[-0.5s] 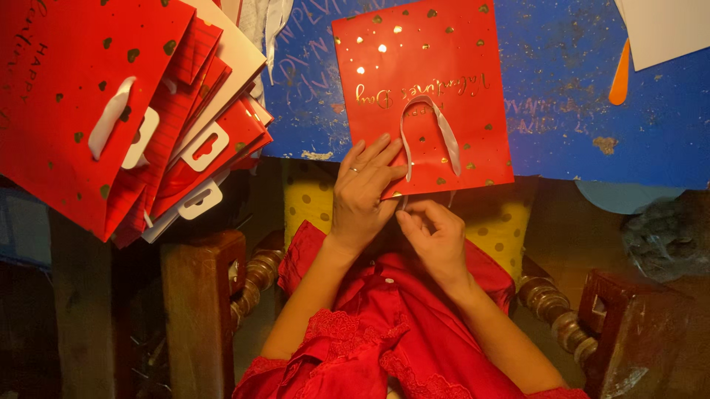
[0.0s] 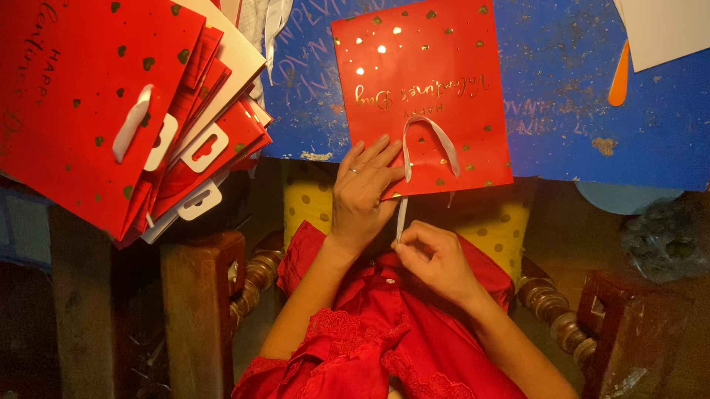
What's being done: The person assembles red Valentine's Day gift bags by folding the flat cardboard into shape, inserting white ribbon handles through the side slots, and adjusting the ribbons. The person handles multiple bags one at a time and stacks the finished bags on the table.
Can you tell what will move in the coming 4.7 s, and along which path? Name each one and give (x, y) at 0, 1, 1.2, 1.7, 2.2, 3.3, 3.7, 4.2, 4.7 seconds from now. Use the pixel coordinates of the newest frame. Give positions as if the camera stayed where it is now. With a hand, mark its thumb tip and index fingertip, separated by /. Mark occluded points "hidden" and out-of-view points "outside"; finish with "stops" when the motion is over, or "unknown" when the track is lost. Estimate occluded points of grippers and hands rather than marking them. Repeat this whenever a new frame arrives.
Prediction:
white ribbon handle: (428, 122) (431, 134) (432, 142) (431, 143) (432, 148) (431, 163) (430, 167) (432, 175) (432, 176)
left hand: (390, 189)/(402, 170) (391, 190)/(401, 170) (392, 190)/(401, 169) (392, 189)/(402, 169) (391, 189)/(402, 169) (395, 190)/(404, 168) (397, 192)/(403, 167) (382, 214)/(370, 190) (393, 208)/(393, 196)
right hand: (399, 249)/(403, 249) (457, 219)/(457, 227) (434, 234)/(435, 242) (401, 216)/(402, 213) (437, 217)/(433, 220) (457, 203)/(454, 195) (459, 204)/(454, 196) (465, 204)/(455, 189) (463, 196)/(457, 176)

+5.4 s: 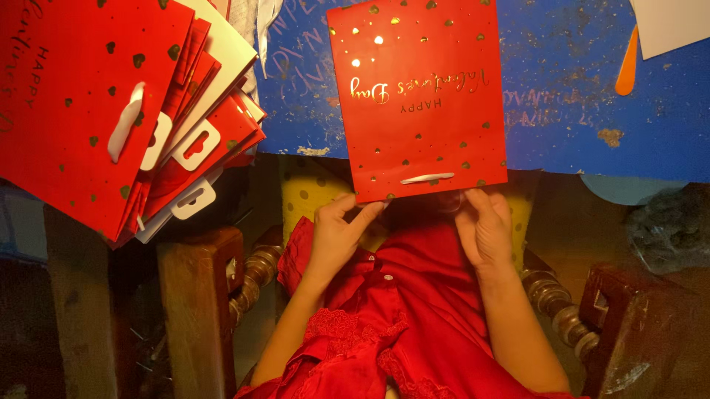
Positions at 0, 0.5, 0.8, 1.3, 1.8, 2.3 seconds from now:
red Valentine's Day gift bag: (419, 95) (425, 93) (423, 69) (421, 57) (428, 69) (429, 74)
white ribbon handle: (427, 177) (435, 174) (438, 139) (452, 83) (450, 96) (446, 101)
left hand: (378, 207)/(379, 202) (399, 208)/(402, 191) (397, 169)/(400, 156) (386, 109)/(387, 96) (411, 121)/(405, 115) (385, 107)/(377, 98)
right hand: (471, 189)/(465, 183) (459, 197)/(462, 190) (453, 155)/(458, 155) (461, 112)/(477, 108) (461, 124)/(469, 118) (513, 101)/(531, 72)

